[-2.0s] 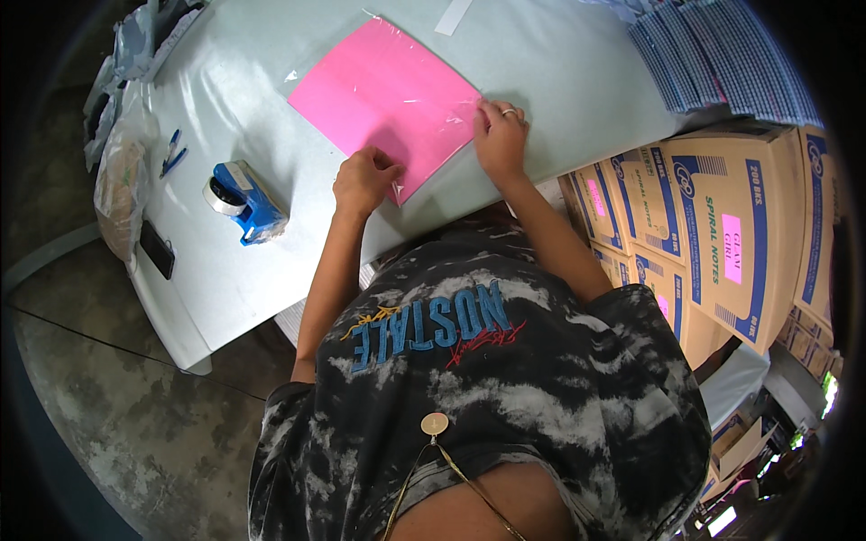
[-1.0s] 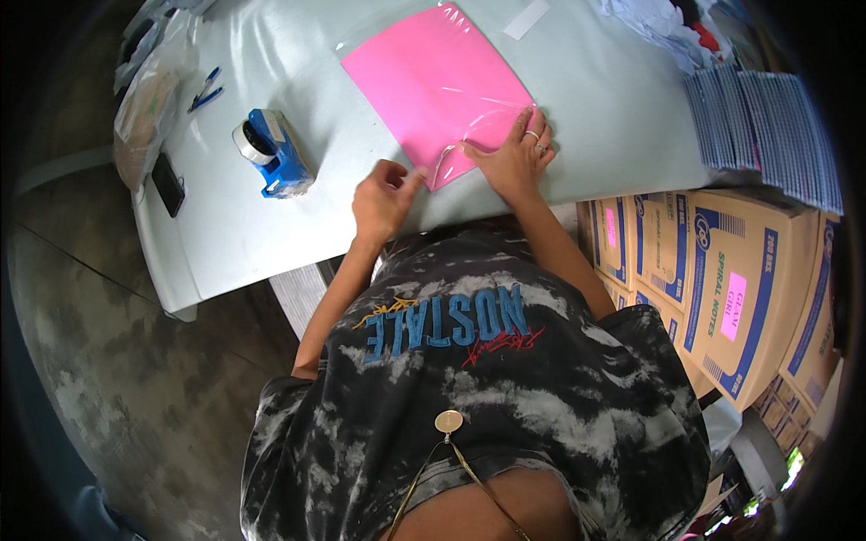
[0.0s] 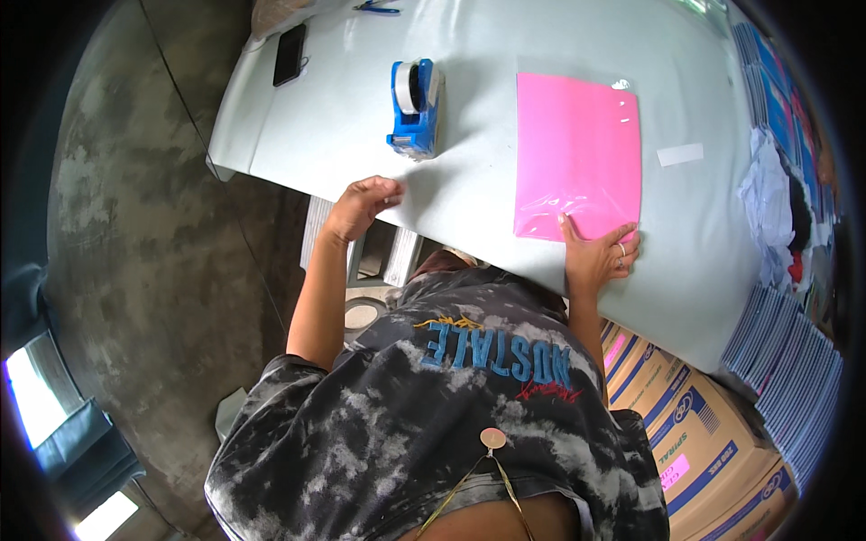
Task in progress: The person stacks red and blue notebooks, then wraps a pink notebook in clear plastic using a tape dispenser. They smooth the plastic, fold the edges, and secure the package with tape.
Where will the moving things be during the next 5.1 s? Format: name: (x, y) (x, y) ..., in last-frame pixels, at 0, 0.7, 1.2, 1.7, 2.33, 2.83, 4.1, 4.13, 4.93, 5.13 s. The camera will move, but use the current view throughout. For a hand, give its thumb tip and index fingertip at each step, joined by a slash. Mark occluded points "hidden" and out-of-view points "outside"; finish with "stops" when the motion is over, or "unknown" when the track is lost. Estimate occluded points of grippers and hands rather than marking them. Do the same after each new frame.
pink and red paper pack in clear plastic: (579, 157) (590, 157) (596, 164) (592, 163) (591, 164) (583, 160) (585, 142) (584, 141) (592, 155) (592, 155)
left hand: (383, 176)/(392, 173) (624, 212)/(603, 211) (613, 213)/(591, 204) (614, 214)/(590, 203) (569, 195)/(551, 169) (537, 230)/(518, 176) (392, 127)/(408, 134) (381, 130)/(405, 136) (393, 236)/(401, 242) (386, 269)/(392, 274)
right hand: (562, 220)/(636, 226) (552, 212)/(623, 220) (556, 212)/(632, 220) (560, 212)/(635, 218) (567, 214)/(638, 219) (611, 213)/(635, 220) (533, 203)/(610, 198) (533, 202)/(609, 198) (426, 158)/(411, 164) (419, 157)/(415, 163)

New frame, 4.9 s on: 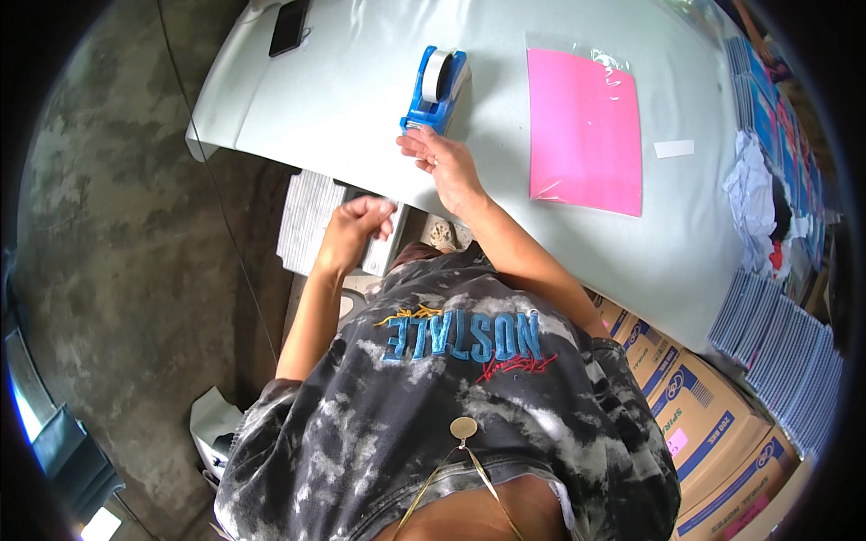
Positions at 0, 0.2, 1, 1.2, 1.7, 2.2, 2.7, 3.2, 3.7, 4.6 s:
pink and red paper pack in clear plastic: (585, 130) (585, 130) (584, 130) (579, 127) (576, 126) (584, 127) (589, 123) (596, 141) (593, 136) (655, 123)
left hand: (387, 205)/(393, 212) (377, 239)/(382, 246) (543, 200)/(523, 211) (539, 181)/(518, 191) (532, 172)/(507, 181) (536, 171)/(515, 181) (542, 164)/(524, 172) (549, 193)/(533, 200) (546, 196)/(516, 200) (607, 54)/(614, 50)
right hand: (424, 128)/(406, 135) (416, 127)/(409, 134) (613, 188)/(621, 186) (606, 173)/(615, 174) (591, 168)/(612, 169) (583, 198)/(573, 196) (552, 178)/(544, 173) (571, 195)/(562, 190) (578, 188)/(571, 184) (709, 171)/(744, 196)

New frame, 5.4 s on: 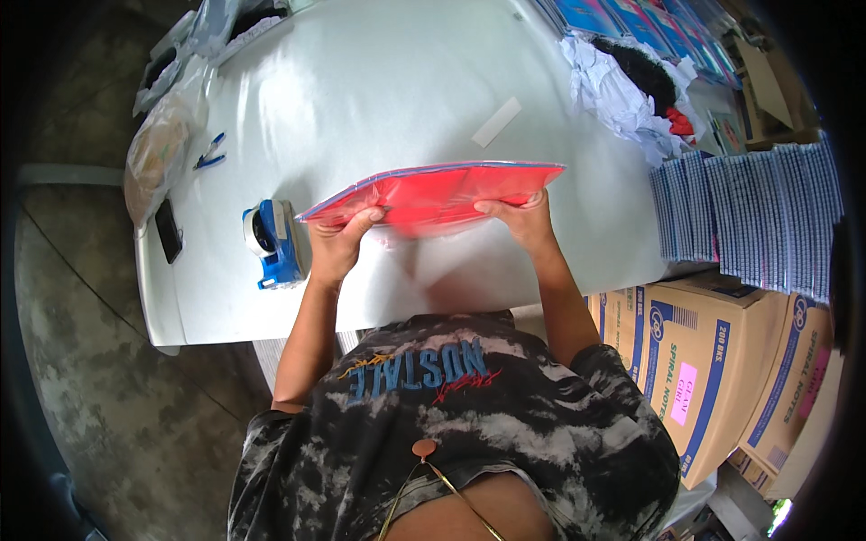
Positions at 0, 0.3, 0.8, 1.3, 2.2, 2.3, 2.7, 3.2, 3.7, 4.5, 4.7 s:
pink and red paper pack in clear plastic: (430, 196) (433, 184) (420, 166) (415, 177) (415, 176) (410, 180) (403, 129) (412, 140) (403, 99) (391, 131) (395, 132)
left hand: (380, 210)/(375, 199) (400, 215)/(399, 207) (395, 207)/(395, 211) (432, 185)/(422, 154) (378, 123)/(345, 107) (360, 153)/(326, 155) (327, 134)/(326, 122) (374, 154)/(371, 146) (366, 131)/(366, 141) (380, 181)/(368, 162) (383, 216)/(379, 210)
right hand: (477, 202)/(481, 186) (470, 216)/(471, 207) (465, 191)/(466, 178) (412, 226)/(451, 172) (451, 189)/(485, 167) (452, 177)/(471, 166) (459, 127)/(452, 118) (454, 139)/(452, 129) (445, 114)/(442, 109) (456, 173)/(464, 158) (459, 202)/(464, 170)

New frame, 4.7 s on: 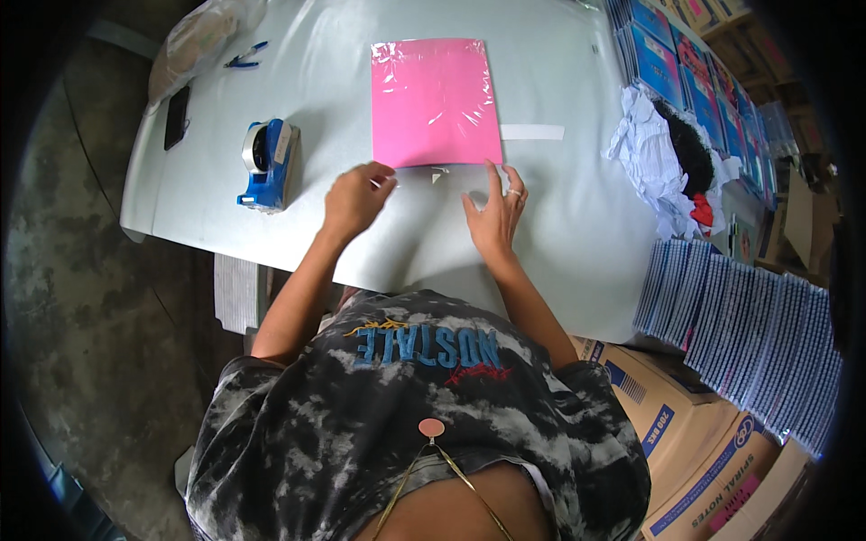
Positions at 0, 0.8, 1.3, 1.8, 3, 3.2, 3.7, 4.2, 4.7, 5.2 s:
pink and red paper pack in clear plastic: (434, 104) (435, 105) (434, 105) (440, 100) (464, 152) (464, 147) (451, 155) (465, 139) (446, 124) (436, 137)
left hand: (391, 182)/(390, 175) (438, 183)/(448, 182) (434, 156)/(447, 161) (428, 144)/(448, 167) (469, 164)/(456, 119) (466, 170)/(461, 123) (401, 117)/(355, 101) (397, 126)/(395, 118) (406, 153)/(409, 151) (405, 189)/(398, 182)
right hand: (470, 194)/(487, 166) (471, 174)/(474, 169) (430, 221)/(453, 180) (438, 219)/(457, 181) (500, 199)/(525, 180) (538, 166)/(554, 156) (496, 157)/(499, 159) (528, 136)/(530, 122) (479, 167)/(484, 159) (496, 180)/(495, 177)

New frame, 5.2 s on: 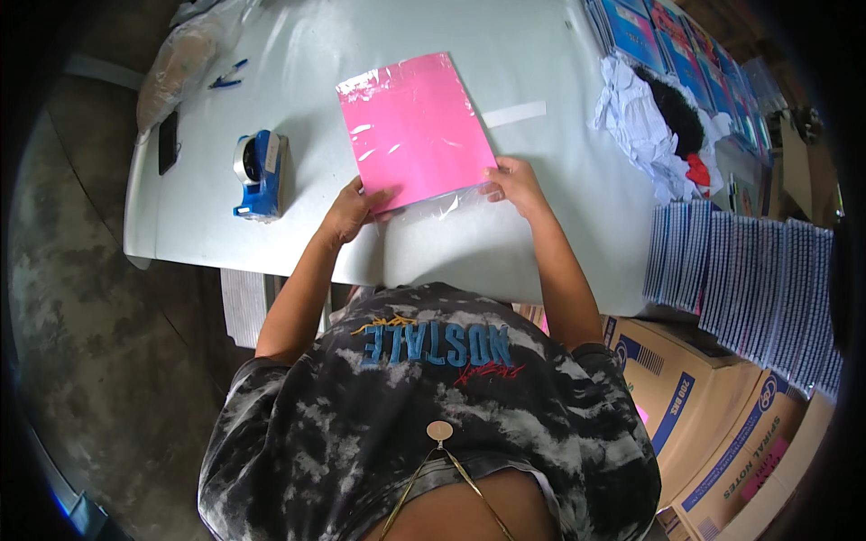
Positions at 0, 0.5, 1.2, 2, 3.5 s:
left hand: (392, 186)/(385, 181) (423, 200)/(432, 178) (428, 205)/(435, 191) (434, 189)/(429, 182) (392, 215)/(385, 207)
right hand: (481, 168)/(481, 166) (486, 188)/(488, 190) (466, 179)/(463, 182) (489, 170)/(491, 168) (432, 177)/(477, 147)

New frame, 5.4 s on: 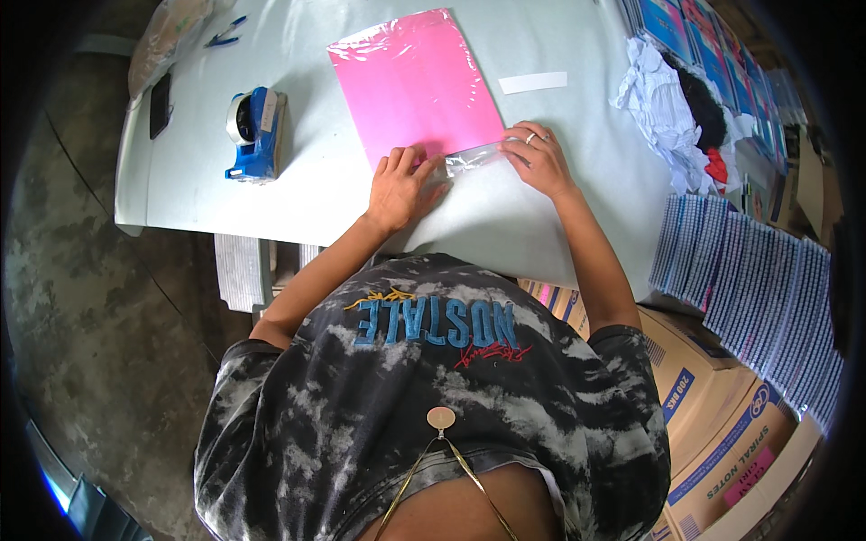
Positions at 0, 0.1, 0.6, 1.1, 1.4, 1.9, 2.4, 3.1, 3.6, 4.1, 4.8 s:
pink and red paper pack in clear plastic: (414, 89) (414, 88) (411, 88) (408, 82) (408, 82) (404, 85) (405, 81) (394, 77) (393, 77) (392, 78) (382, 77)
left hand: (438, 187)/(440, 157) (433, 181)/(437, 165) (430, 156)/(424, 146) (432, 140)/(414, 129) (431, 140)/(417, 126) (403, 182)/(374, 160) (379, 158)/(371, 160) (386, 152)/(384, 159) (244, 151)/(251, 160) (240, 202)/(243, 207) (454, 78)/(441, 92)
right hand: (507, 151)/(505, 146) (505, 149)/(504, 143) (495, 127)/(498, 124) (503, 116)/(511, 114) (451, 141)/(487, 118) (435, 132)/(488, 108) (430, 133)/(489, 107) (429, 118)/(493, 77) (434, 117)/(488, 69) (435, 116)/(487, 66) (419, 119)/(474, 66)

